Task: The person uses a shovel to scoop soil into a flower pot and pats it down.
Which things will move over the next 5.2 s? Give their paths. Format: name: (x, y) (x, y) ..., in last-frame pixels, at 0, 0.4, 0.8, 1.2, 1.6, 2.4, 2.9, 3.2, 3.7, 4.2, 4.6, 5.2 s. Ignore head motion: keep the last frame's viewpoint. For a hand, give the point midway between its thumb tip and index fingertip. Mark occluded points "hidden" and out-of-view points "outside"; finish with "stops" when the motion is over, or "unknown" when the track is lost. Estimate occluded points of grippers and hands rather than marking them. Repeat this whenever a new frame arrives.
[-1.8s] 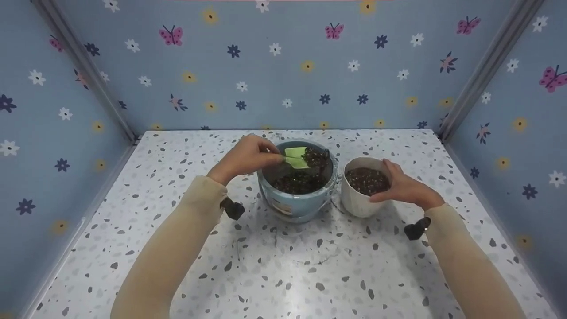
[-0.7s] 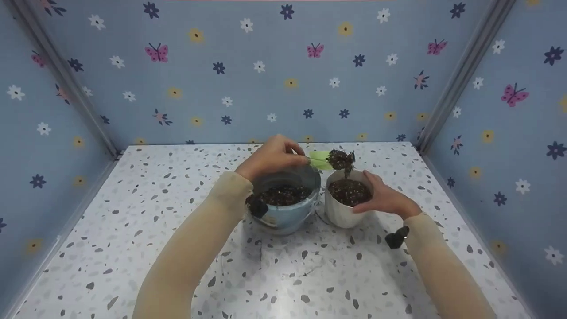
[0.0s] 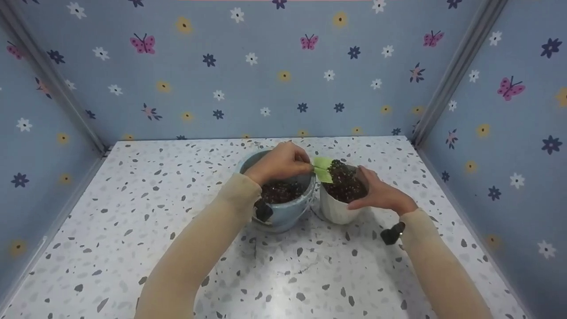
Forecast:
small green shovel with wooden handle: (320, 168) (321, 169) (323, 166) (323, 163) (312, 157) (275, 162) (274, 172) (271, 174) (269, 178) (270, 182) (273, 184) (273, 186)
left hand: (305, 164) (305, 164) (306, 162) (304, 158) (290, 153) (253, 157) (254, 165) (254, 167) (254, 170) (255, 172) (258, 173) (251, 177)

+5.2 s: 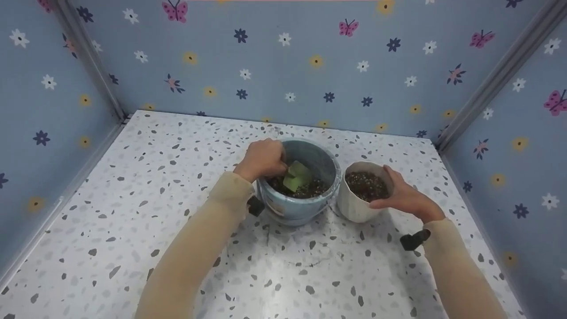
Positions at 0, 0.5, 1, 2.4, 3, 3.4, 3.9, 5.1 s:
left hand: (272, 163) (272, 163) (275, 166) (278, 167) (284, 168) (286, 169) (285, 170) (281, 165)

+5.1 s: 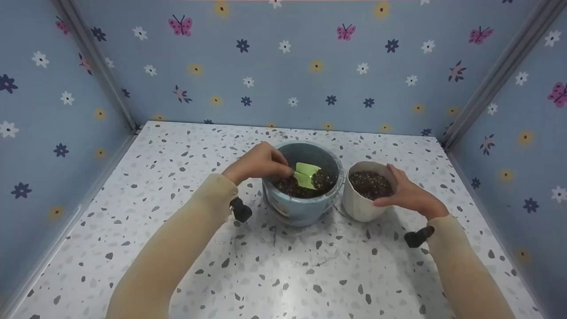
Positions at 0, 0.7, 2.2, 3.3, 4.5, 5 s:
small green shovel with wooden handle: (302, 175) (301, 166) (357, 170) (357, 167) (328, 152) (310, 152)
left hand: (284, 167) (282, 160) (339, 164) (338, 159) (308, 146) (291, 146)

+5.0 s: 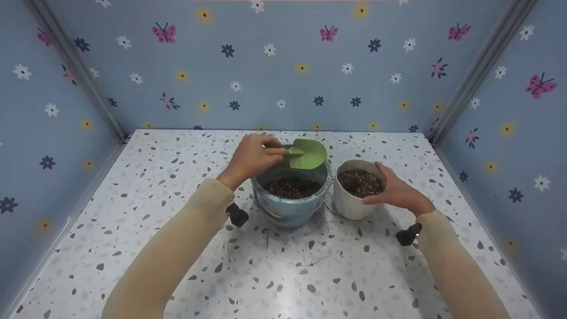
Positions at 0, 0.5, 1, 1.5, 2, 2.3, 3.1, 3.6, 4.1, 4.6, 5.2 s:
small green shovel with wooden handle: (297, 153) (288, 157) (284, 165) (282, 171) (282, 178) (282, 179) (289, 183) (292, 182) stops
left hand: (278, 148) (268, 152) (268, 159) (267, 163) (266, 170) (267, 172) (273, 177) (277, 176) stops

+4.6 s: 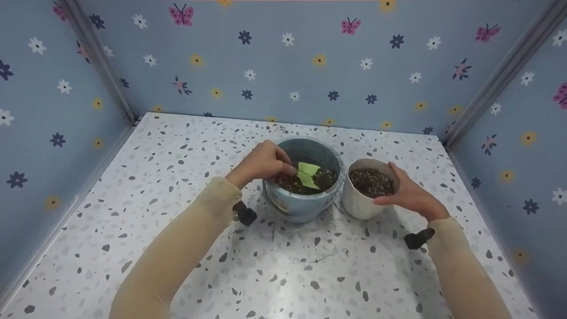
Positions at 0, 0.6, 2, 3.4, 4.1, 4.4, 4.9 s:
small green shovel with wooden handle: (305, 174) (305, 174) (303, 169) (335, 159) (345, 159) (347, 159) (349, 156)
left hand: (288, 165) (287, 166) (285, 162) (317, 152) (329, 151) stops

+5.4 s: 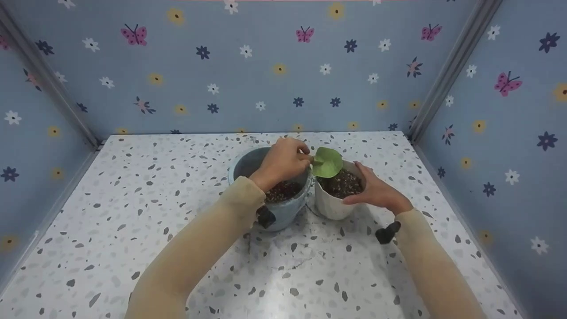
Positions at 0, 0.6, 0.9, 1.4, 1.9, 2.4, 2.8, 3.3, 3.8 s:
small green shovel with wooden handle: (320, 162) (302, 154) (294, 154) (273, 158) (266, 172) (266, 174) (268, 175) (265, 178) (263, 188)
left hand: (303, 152) (283, 148) (273, 150) (253, 154) (250, 164) (254, 165) (255, 167) (252, 167) (244, 180)

